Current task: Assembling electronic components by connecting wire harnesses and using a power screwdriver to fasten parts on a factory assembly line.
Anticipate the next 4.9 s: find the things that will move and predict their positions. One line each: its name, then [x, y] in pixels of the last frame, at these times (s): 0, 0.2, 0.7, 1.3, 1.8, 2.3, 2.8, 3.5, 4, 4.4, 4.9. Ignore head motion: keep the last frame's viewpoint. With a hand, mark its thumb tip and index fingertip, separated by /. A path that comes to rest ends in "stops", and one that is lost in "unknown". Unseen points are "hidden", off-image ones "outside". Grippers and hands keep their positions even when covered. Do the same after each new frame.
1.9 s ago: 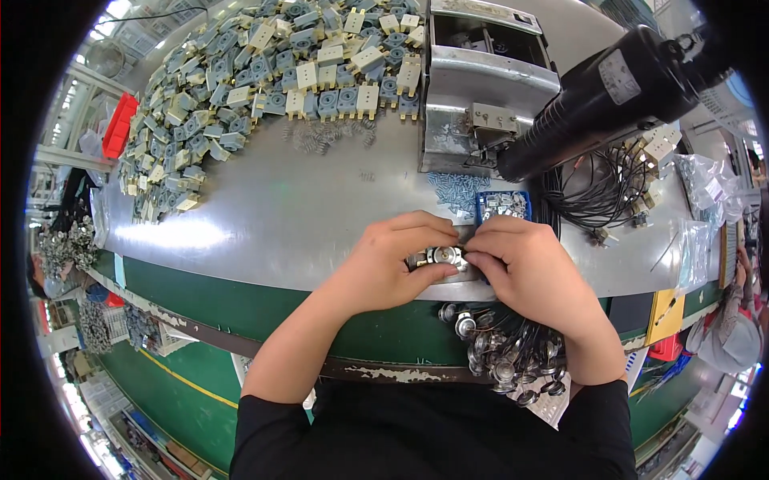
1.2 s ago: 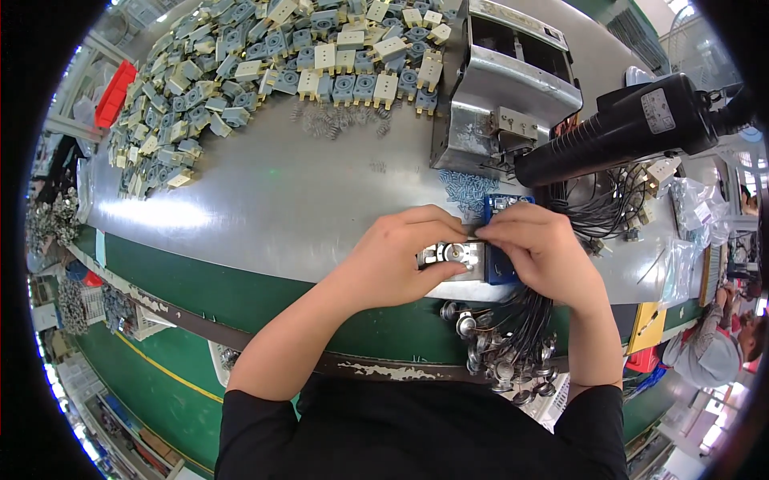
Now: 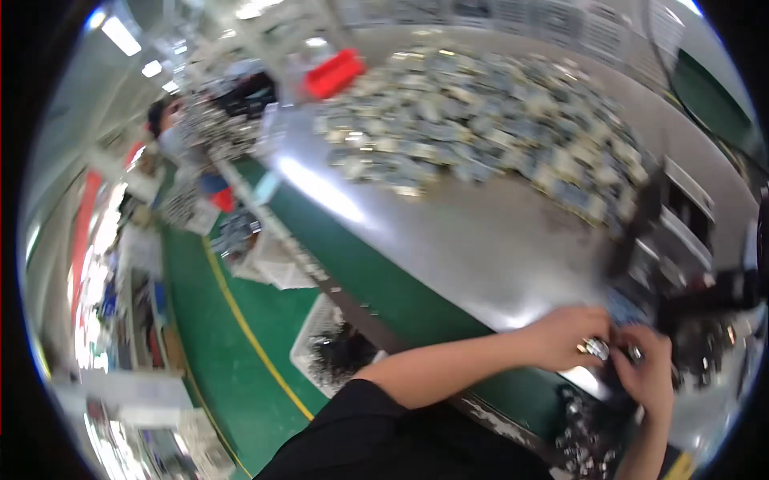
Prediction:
black electric screwdriver: [711, 296] [711, 296] [711, 296] [723, 287] [740, 252] [738, 250] [736, 250] [738, 260] [736, 251] [734, 255] [700, 319]
right hand: [618, 353]/[621, 338] [606, 344]/[607, 323] [607, 347]/[618, 334] [731, 317]/[708, 231] unknown

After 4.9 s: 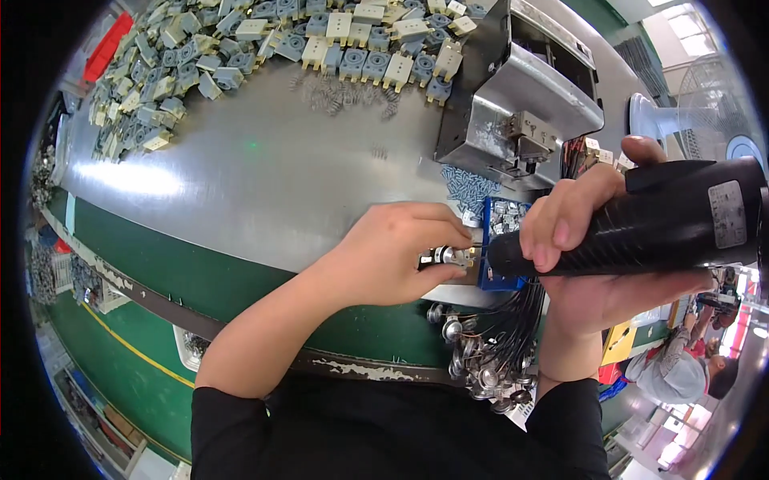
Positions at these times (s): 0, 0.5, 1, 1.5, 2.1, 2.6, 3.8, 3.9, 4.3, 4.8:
black electric screwdriver: [637, 224] [629, 233] [618, 270] [626, 261] [663, 136] [653, 122] [608, 225] [607, 230] [600, 252] [594, 262]
right hand: [724, 295]/[614, 103] [708, 317]/[610, 113] [662, 376]/[602, 210] [690, 357]/[651, 143] [742, 197]/[666, 74] [732, 173]/[643, 58] [698, 318]/[568, 98] [693, 328]/[563, 99] [657, 368]/[555, 136] [662, 361]/[554, 119]

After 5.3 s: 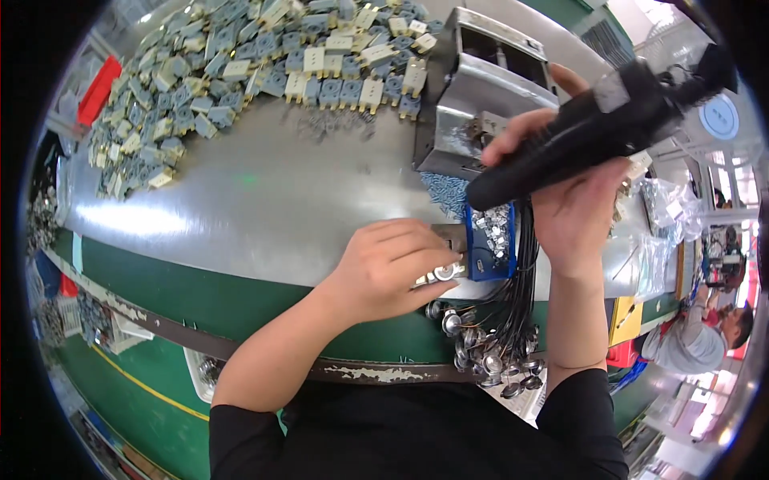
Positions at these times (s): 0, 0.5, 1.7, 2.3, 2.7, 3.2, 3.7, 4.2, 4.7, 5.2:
black electric screwdriver: [574, 134] [591, 133] stops
round metal disc with black lead: hidden hidden [456, 320] [456, 320] [456, 320] [460, 321] [435, 269] [407, 262] [458, 289] [435, 305]
left hand: [448, 275]/[451, 256] [441, 283]/[440, 262] [454, 341]/[457, 327] [451, 341]/[453, 328] [455, 342]/[464, 334] [459, 341]/[466, 331] [442, 306]/[451, 254] [414, 282]/[421, 247] [455, 307]/[479, 283] [439, 348]/[440, 297]
right hand: [641, 172]/[541, 70] [473, 284]/[473, 232] [696, 383]/[668, 373] [646, 353]/[624, 367] [525, 265]/[529, 282] [599, 280]/[577, 254] [468, 283]/[483, 268] [461, 279]/[461, 263] [487, 290]/[490, 281] [460, 307]/[473, 294]

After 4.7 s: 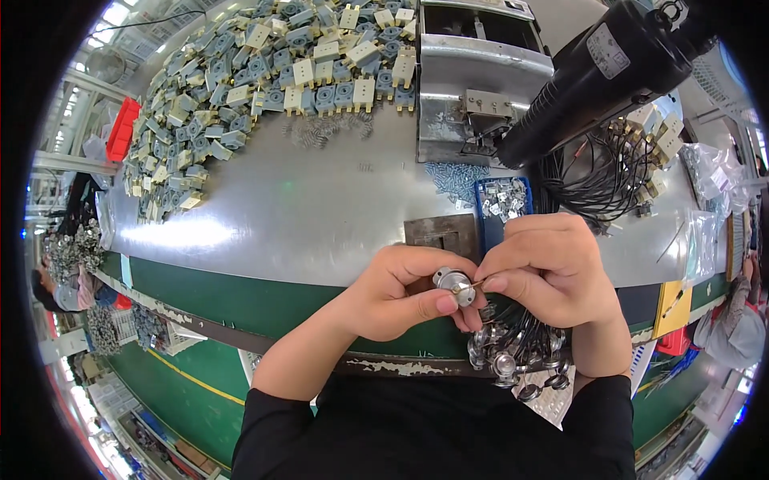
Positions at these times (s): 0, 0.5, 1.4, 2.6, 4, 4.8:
round metal disc with black lead: [455, 287] [430, 305] [470, 264] [483, 247] hidden hidden
gray and cream switch housing: hidden hidden hidden hidden [199, 214] [271, 225]
left hand: [452, 306]/[481, 279] [431, 349]/[439, 295] [453, 274]/[457, 257] [475, 253]/[480, 238] [213, 217]/[200, 208] [312, 239]/[285, 184]
right hand: [482, 289]/[484, 280] [456, 306]/[466, 294] [496, 269]/[490, 252] [500, 267]/[474, 235] [532, 224]/[529, 218] [514, 229]/[517, 222]

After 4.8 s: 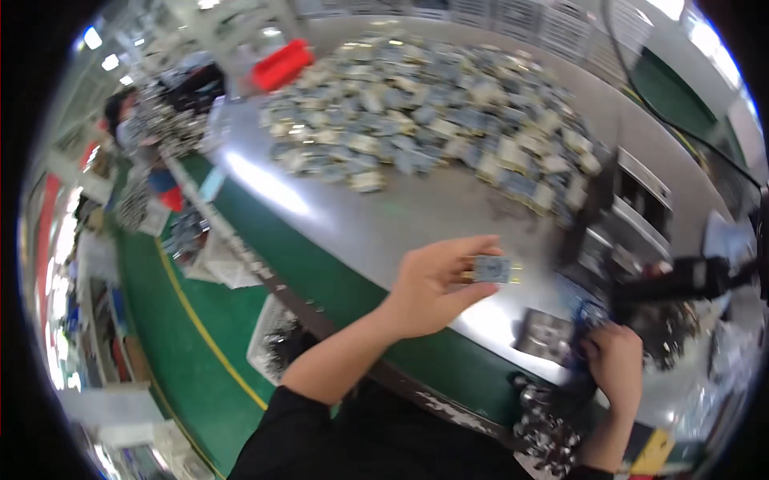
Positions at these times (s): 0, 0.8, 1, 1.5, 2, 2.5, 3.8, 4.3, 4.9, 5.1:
round metal disc with black lead: hidden [633, 377] [630, 378] [598, 371] [604, 346] [595, 318] [550, 338] stops
gray and cream switch housing: [490, 269] [563, 342] [561, 339] [561, 339] [561, 339] [555, 339] stops
left hand: [488, 290]/[495, 240] [544, 352]/[553, 341] [543, 336]/[552, 329] [521, 262]/[526, 253] [542, 303]/[557, 297] [545, 350]/[553, 339] [546, 351]/[557, 329] stops
right hand: [592, 347]/[597, 343] [613, 352]/[618, 345] [610, 353]/[614, 343] [600, 372]/[594, 353] [618, 367]/[611, 356] [612, 340]/[608, 329] [575, 347]/[573, 339] [575, 352]/[571, 339] [580, 342]/[576, 331] [580, 337]/[579, 326]

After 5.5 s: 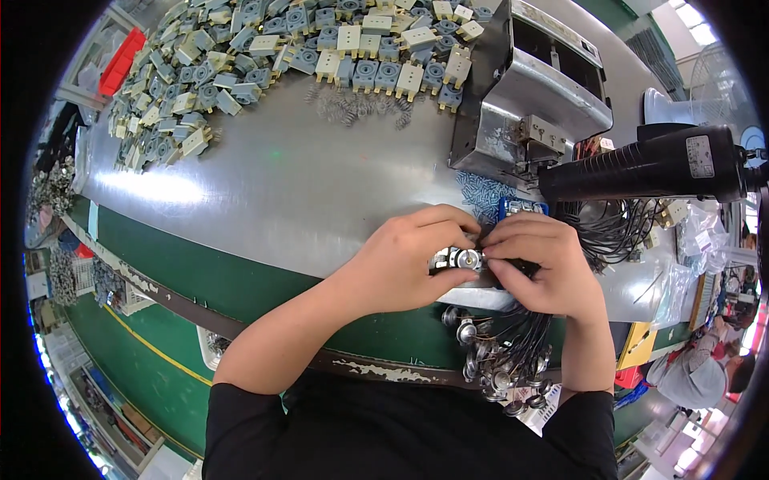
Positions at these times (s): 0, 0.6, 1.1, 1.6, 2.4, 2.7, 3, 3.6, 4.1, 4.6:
black electric screwdriver: [649, 167] [649, 167] [649, 167] [655, 134] [662, 103] [670, 107] [679, 123] [636, 192] [637, 188] [649, 226]
right hand: [496, 262]/[494, 254] [490, 253]/[482, 231] [525, 259]/[541, 240] [724, 182]/[605, 67] [734, 143]/[636, 46] [742, 157]/[636, 44] [756, 174]/[648, 51] [729, 274]/[598, 76] [725, 271]/[581, 74] [747, 333]/[649, 91]

